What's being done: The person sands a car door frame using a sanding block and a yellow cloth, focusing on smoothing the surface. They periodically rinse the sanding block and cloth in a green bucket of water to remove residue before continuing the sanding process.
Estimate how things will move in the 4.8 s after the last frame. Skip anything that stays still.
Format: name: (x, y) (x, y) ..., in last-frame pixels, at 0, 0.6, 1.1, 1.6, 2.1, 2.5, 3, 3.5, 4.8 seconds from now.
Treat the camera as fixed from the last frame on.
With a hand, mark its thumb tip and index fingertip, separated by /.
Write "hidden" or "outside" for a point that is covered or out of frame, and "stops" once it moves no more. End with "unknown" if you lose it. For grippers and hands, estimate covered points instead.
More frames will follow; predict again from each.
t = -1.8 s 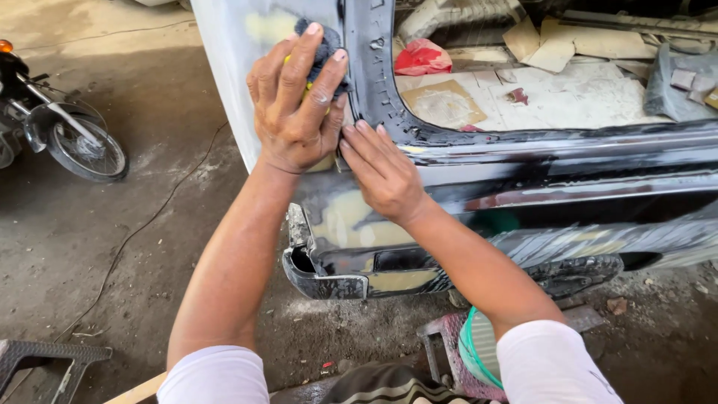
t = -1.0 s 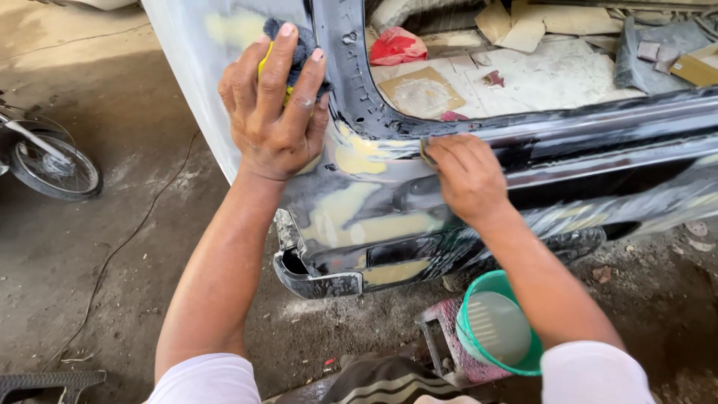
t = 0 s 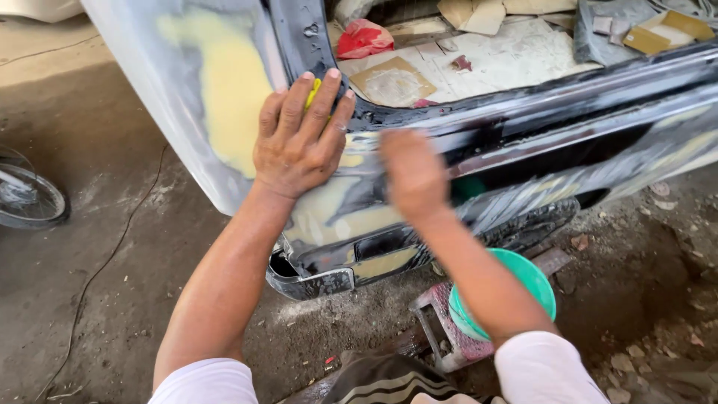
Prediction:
yellow and dark grey cloth: (313, 93) (333, 131) (452, 149) (370, 134) (618, 161) (503, 253) (512, 253) (523, 253) (498, 256)
dark sanding block: (413, 141) (392, 147) (532, 146) (534, 181) (523, 262) (518, 266) hidden hidden (519, 258)
left hand: (331, 122)/(345, 91) (353, 158)/(357, 129) (463, 164)/(472, 144) (381, 131)/(373, 119) (608, 169)/(614, 154) (505, 245)/(497, 249) (474, 261)/(472, 265) (525, 261)/(520, 254) (506, 249)/(493, 250)
right hand: (400, 151)/(394, 137) (415, 155)/(402, 142) (536, 155)/(535, 143) (538, 186)/(532, 178) (528, 259)/(525, 255) (524, 262)/(521, 259) (484, 267)/(485, 263) (484, 260)/(478, 261) (519, 254)/(515, 252)

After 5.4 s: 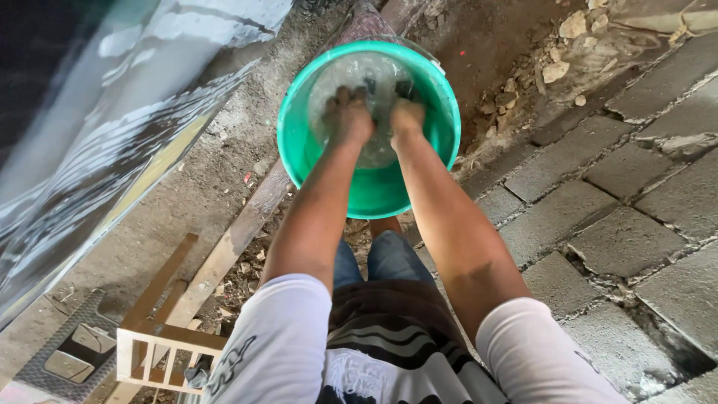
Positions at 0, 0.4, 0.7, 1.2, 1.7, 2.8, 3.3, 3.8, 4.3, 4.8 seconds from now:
yellow and dark grey cloth: (359, 97) (383, 155) (378, 140) (382, 114) (378, 116) (354, 121) (365, 107) (359, 117) (374, 89) (383, 136)
dark sanding block: (404, 91) (389, 103) (395, 97) (411, 80) hidden (389, 115) (394, 110) (396, 114) (407, 101) (410, 112)
left hand: (366, 120)/(362, 93) (388, 180)/(387, 169) (368, 149)/(360, 129) (358, 114)/(355, 108) (380, 125)/(366, 114) (354, 105)/(342, 93) (371, 99)/(355, 91) (361, 105)/(352, 101) (367, 101)/(363, 82) (391, 153)/(382, 133)
right hand: (400, 102)/(400, 94) (382, 110)/(385, 117) (376, 103)/(364, 113) (403, 81)/(410, 75) (390, 105)/(395, 92) (378, 119)/(379, 104) (380, 110)/(378, 93) (392, 113)/(392, 104) (404, 100)/(412, 93) (405, 108)/(402, 104)

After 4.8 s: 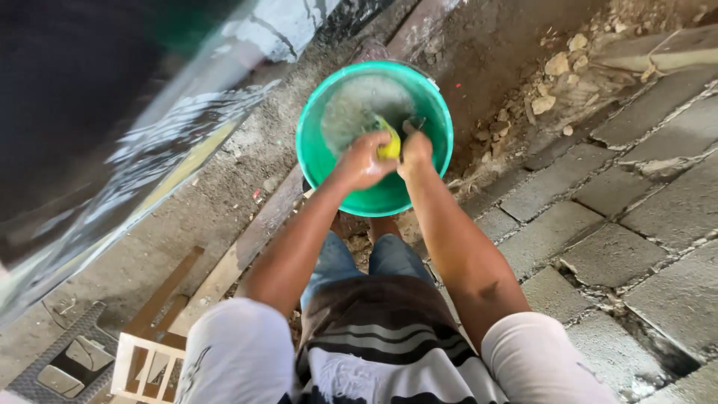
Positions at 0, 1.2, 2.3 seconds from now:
yellow and dark grey cloth: (387, 143) (334, 137) hidden
dark sanding block: (411, 126) (401, 111) outside
left hand: (394, 158)/(386, 141) (330, 119)/(332, 116) unknown
right hand: (406, 121)/(403, 119) (395, 105)/(400, 93) outside

